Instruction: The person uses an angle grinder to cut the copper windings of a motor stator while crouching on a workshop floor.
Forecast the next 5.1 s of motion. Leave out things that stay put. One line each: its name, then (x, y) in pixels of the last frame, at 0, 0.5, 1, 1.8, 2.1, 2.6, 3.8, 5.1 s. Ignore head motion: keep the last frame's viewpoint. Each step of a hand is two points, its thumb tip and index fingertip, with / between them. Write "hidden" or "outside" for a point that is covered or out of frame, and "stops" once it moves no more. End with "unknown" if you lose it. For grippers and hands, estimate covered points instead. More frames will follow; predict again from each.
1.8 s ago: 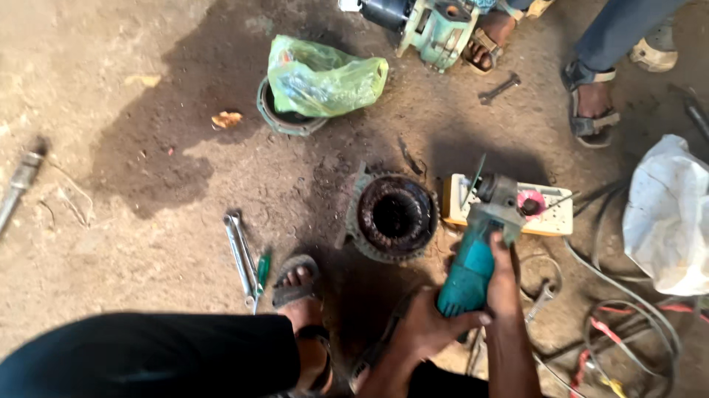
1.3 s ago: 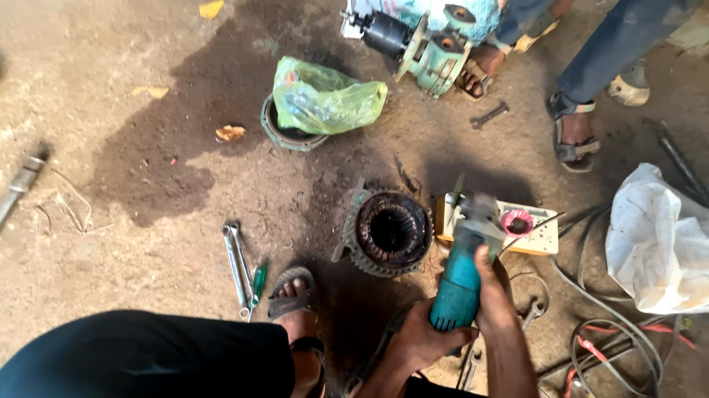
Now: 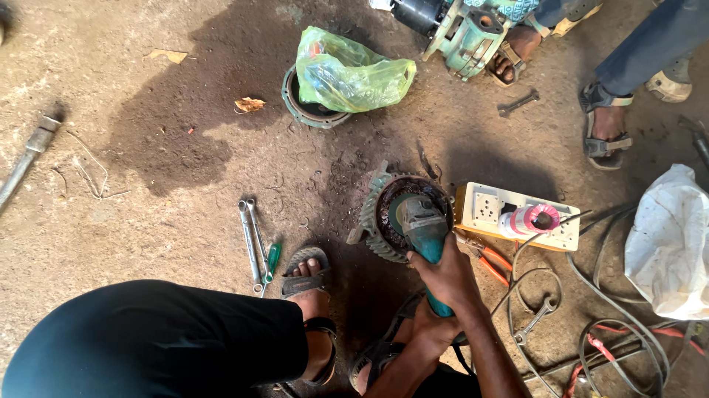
left hand: (469, 316)/(460, 294) (469, 317)/(459, 295) (468, 316)/(458, 295) (469, 313)/(458, 292) (467, 316)/(458, 293) (463, 312)/(456, 288) (461, 307)/(453, 293) (453, 307)/(447, 295)
right hand: (410, 255)/(440, 242) (410, 253)/(439, 239) (408, 254)/(439, 238) (407, 254)/(435, 237) (408, 251)/(434, 237) (406, 250)/(433, 239) (403, 245)/(439, 232) (406, 241)/(442, 236)

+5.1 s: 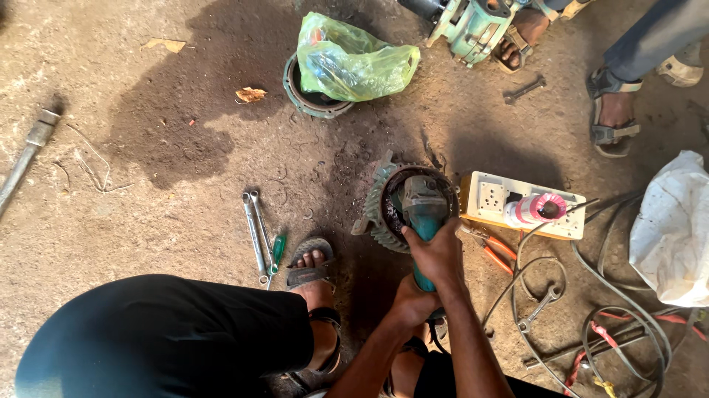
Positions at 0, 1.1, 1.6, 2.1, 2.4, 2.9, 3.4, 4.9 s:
left hand: (453, 296)/(447, 283) (447, 297)/(441, 286) (443, 299)/(439, 288) (444, 300)/(437, 291) (442, 302)/(437, 291) (439, 299)/(438, 289) (439, 300)/(437, 291) (438, 306)/(434, 297)
right hand: (405, 231)/(442, 225) (405, 228)/(451, 225) (407, 226)/(456, 226) (408, 226)/(460, 226) (410, 225)/(458, 227) (411, 225)/(460, 228) (410, 226)/(458, 231) (408, 231)/(467, 230)

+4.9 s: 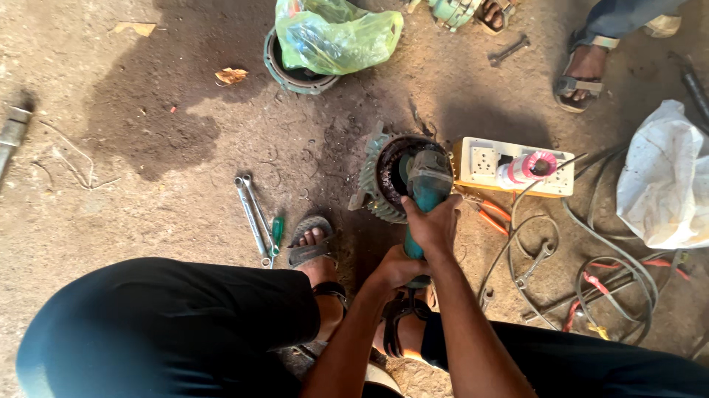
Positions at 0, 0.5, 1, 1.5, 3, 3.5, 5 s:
teal angle grinder: (425, 200) (423, 199) (427, 208) (498, 220) (486, 217) (495, 221) (508, 223)
motor stator with copper windings: (405, 177) (405, 177) (405, 177) (405, 177) (414, 168) (422, 168) (410, 172)
left hand: (439, 272)/(434, 264) (437, 275)/(433, 264) (453, 281)/(438, 256) (443, 246)/(434, 229) (390, 149)/(395, 143) (381, 153)/(380, 147) (409, 148)/(395, 136)
right hand: (404, 202)/(462, 196) (402, 205)/(445, 198) (406, 212)/(439, 204) (492, 208)/(494, 192) (482, 203)/(495, 192) (490, 208)/(503, 199) (498, 212)/(516, 200)

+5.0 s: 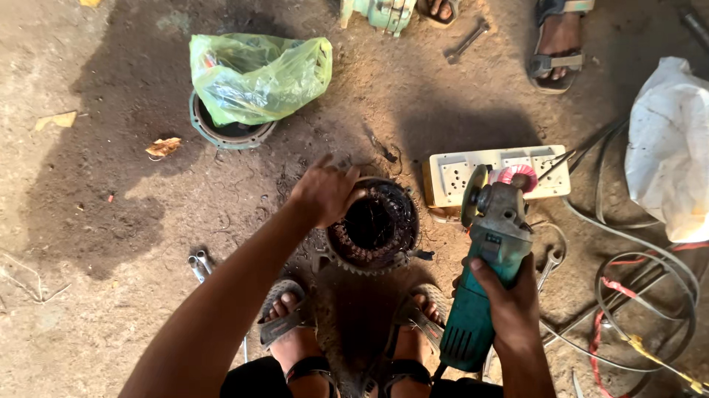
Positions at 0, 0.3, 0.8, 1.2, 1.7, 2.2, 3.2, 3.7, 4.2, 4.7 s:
teal angle grinder: (489, 271) (485, 271) (482, 260) (466, 265) (476, 266) (471, 266) (470, 265) (468, 266) (464, 263) (461, 272)
motor stator with copper windings: (370, 224) (373, 223) (365, 228) (367, 252) (358, 252) (358, 248) (357, 249) (363, 251) (356, 254) (357, 257)
left hand: (367, 192)/(353, 175) (361, 177)/(354, 164) (326, 229)/(314, 235) (351, 251)/(305, 229) (371, 257)/(353, 237) (332, 228)/(326, 209) (338, 238)/(308, 202) (367, 251)/(333, 215) (373, 243)/(344, 201) (359, 247)/(337, 204)
right hand: (474, 261)/(497, 239) (473, 263)/(494, 240) (470, 261)/(488, 233) (452, 261)/(471, 234) (464, 258)/(483, 231) (461, 258)/(479, 235) (459, 253)/(479, 228) (457, 256)/(475, 232) (454, 252)/(468, 234) (449, 256)/(463, 237)

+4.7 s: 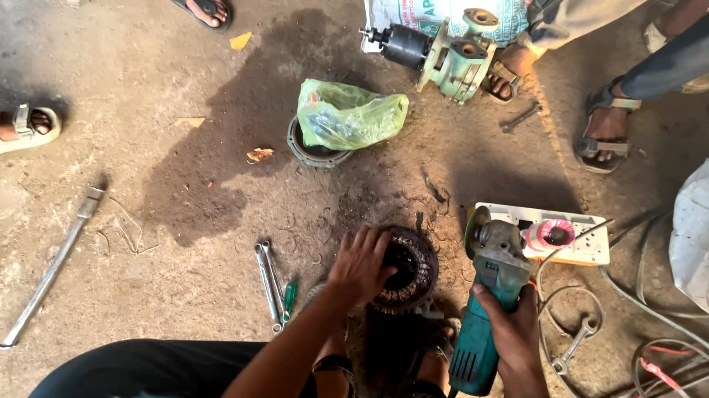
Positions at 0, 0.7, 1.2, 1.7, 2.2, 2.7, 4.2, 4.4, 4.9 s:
teal angle grinder: (489, 304) (494, 310) (500, 298) (480, 307) (522, 319) (454, 316) (444, 308) stops
motor stator with copper windings: (395, 269) (390, 272) (390, 271) (414, 272) stops
left hand: (398, 268)/(385, 229) (389, 239)/(381, 211) (382, 229)/(368, 209) (390, 244)/(359, 240) outside/(494, 336) outside/(477, 350) (473, 377)/(471, 345) stops
right hand: (478, 285)/(494, 274) (486, 291)/(503, 281) (492, 288)/(513, 277) (483, 284)/(502, 271) (537, 300)/(518, 293) (430, 312)/(471, 300) (419, 307)/(454, 290) stops

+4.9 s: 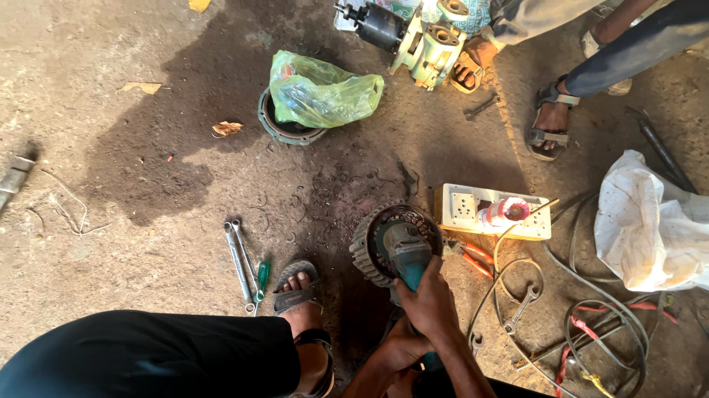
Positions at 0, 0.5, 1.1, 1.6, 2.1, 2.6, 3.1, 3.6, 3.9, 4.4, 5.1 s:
teal angle grinder: (414, 280) (418, 280) (411, 282) (417, 283) (412, 273) (420, 275) (421, 273) (424, 273) (434, 276) (467, 280) (632, 297)
left hand: (440, 342)/(436, 316) (441, 340)/(435, 315) (440, 341)/(437, 316) (446, 340)/(441, 320) (448, 339)/(439, 317) (447, 327)/(444, 307) (448, 332)/(443, 312) (450, 331)/(446, 309) (464, 343)/(454, 313) (508, 363)/(477, 321) (419, 242)/(408, 222)
right hand: (397, 281)/(428, 263) (400, 281)/(430, 267) (393, 283)/(424, 267) (397, 279)/(429, 260) (396, 277)/(432, 255) (399, 271)/(434, 252) (401, 271)/(435, 258) (406, 270)/(441, 255) (415, 278)/(453, 263) (451, 284)/(469, 258) (609, 293)/(623, 269)

